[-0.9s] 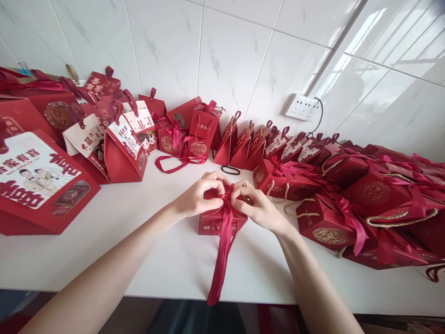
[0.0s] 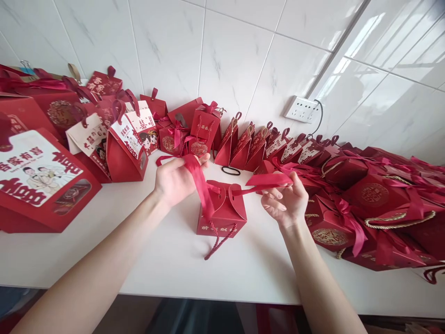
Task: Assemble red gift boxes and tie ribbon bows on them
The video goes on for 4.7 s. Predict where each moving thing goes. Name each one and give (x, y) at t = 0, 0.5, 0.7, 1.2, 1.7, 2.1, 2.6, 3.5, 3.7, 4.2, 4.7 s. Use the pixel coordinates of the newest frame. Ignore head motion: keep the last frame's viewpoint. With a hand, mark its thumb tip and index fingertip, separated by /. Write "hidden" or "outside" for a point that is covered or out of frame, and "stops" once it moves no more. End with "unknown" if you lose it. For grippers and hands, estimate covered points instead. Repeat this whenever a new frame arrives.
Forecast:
small red gift box with cord handle: (222, 212) (222, 212) (222, 212) (222, 212) (222, 212) (222, 212) (222, 212) (222, 212) (222, 212) (222, 212) (234, 225)
red satin ribbon: (209, 197) (215, 186) (215, 189) (217, 187) (253, 140) (264, 126) (280, 118) (307, 106) (308, 94) (317, 96) (331, 101)
left hand: (189, 155)/(194, 161) (180, 152)/(186, 153) (180, 150)/(187, 145) (161, 127)/(160, 124) (272, 117)/(264, 118) (276, 71)/(248, 143) (266, 95)/(266, 99) unknown
right hand: (290, 171)/(284, 188) (308, 171)/(294, 179) (308, 172)/(298, 179) (283, 169)/(276, 176) (296, 104)/(282, 131) (279, 125)/(277, 142) (280, 129)/(279, 151) (288, 97)/(279, 140) unknown

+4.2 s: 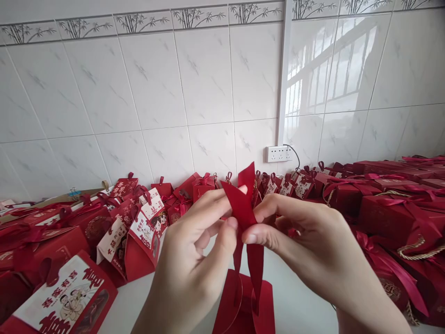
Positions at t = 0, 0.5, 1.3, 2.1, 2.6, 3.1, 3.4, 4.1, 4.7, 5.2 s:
small red gift box with cord handle: (245, 306) (250, 312) (250, 319) (234, 313) (239, 316) (246, 313) (249, 311) (225, 304) (248, 307) (247, 333)
red satin ribbon: (245, 215) (253, 217) (251, 231) (226, 235) (233, 244) (234, 234) (234, 234) (229, 228) (240, 223) (247, 217)
left hand: (238, 218)/(249, 199) (235, 212)/(227, 206) (254, 222)/(248, 242) (223, 194)/(226, 201) (236, 208)/(241, 215) (236, 210)/(242, 219) (232, 209)/(239, 217) (228, 204)/(233, 212) (234, 205)/(236, 210) (235, 210)/(237, 214)
right hand: (241, 235)/(250, 240) (255, 202)/(269, 209) (241, 208)/(253, 201) (239, 273)/(235, 276) (224, 245)/(227, 221) (245, 228)/(239, 231) (237, 221)/(235, 227) (232, 213)/(222, 206) (245, 200)/(257, 154) (259, 187)/(263, 201)

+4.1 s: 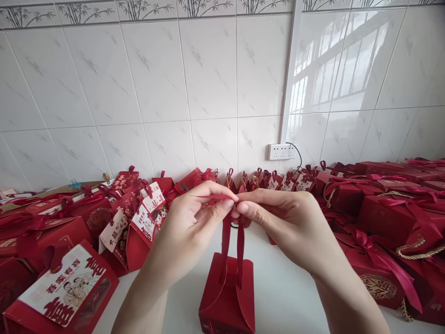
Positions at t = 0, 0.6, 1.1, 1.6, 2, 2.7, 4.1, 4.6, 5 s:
small red gift box with cord handle: (228, 295) (251, 298) (252, 329) (252, 325) (251, 317) (253, 315) outside outside outside
red satin ribbon: (234, 221) (245, 217) (251, 212) (240, 263) (249, 281) (250, 287) outside outside outside
left hand: (234, 197)/(238, 206) (239, 198)/(240, 203) (240, 203)/(240, 208) (181, 267)/(178, 269) (157, 295)/(151, 297) (217, 299)/(207, 308) outside outside/(252, 330) outside/(253, 333)
right hand: (237, 206)/(226, 200) (250, 194)/(263, 149) (265, 181)/(268, 195) (325, 222)/(328, 231) (346, 257)/(346, 257) (281, 264)/(284, 273) outside outside outside

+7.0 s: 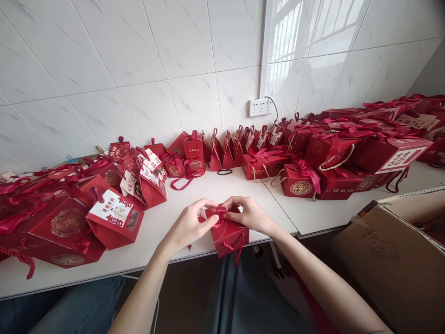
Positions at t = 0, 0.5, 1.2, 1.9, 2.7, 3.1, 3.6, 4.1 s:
left hand: (216, 216)/(217, 211) (212, 218)/(212, 225) (225, 199)/(224, 205) (215, 214)/(217, 217) (222, 210)/(227, 214) (221, 207)/(223, 220) (218, 207)/(222, 221) (217, 213)/(216, 214)
right hand: (223, 214)/(221, 213) (224, 213)/(220, 214) (223, 217)/(220, 222) (225, 212)/(223, 216) (227, 209)/(227, 209) (228, 208)/(227, 211) (230, 215)/(226, 215) (233, 213)/(231, 217)

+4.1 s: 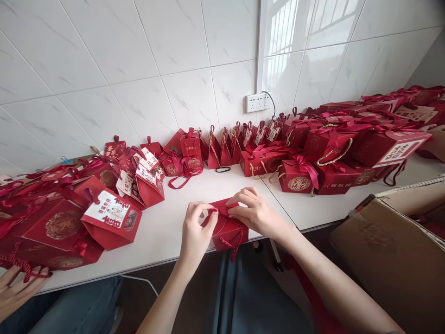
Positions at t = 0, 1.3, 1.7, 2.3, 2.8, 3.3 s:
left hand: (214, 212)/(214, 213) (215, 221)/(213, 227) (213, 215)/(213, 226) (209, 215)/(212, 226) (208, 222)/(211, 234) (204, 221)/(210, 226)
right hand: (231, 211)/(229, 215) (228, 193)/(228, 202) (234, 193)/(234, 195) (238, 212)/(235, 215) (242, 213)/(239, 216) (252, 203)/(244, 210)

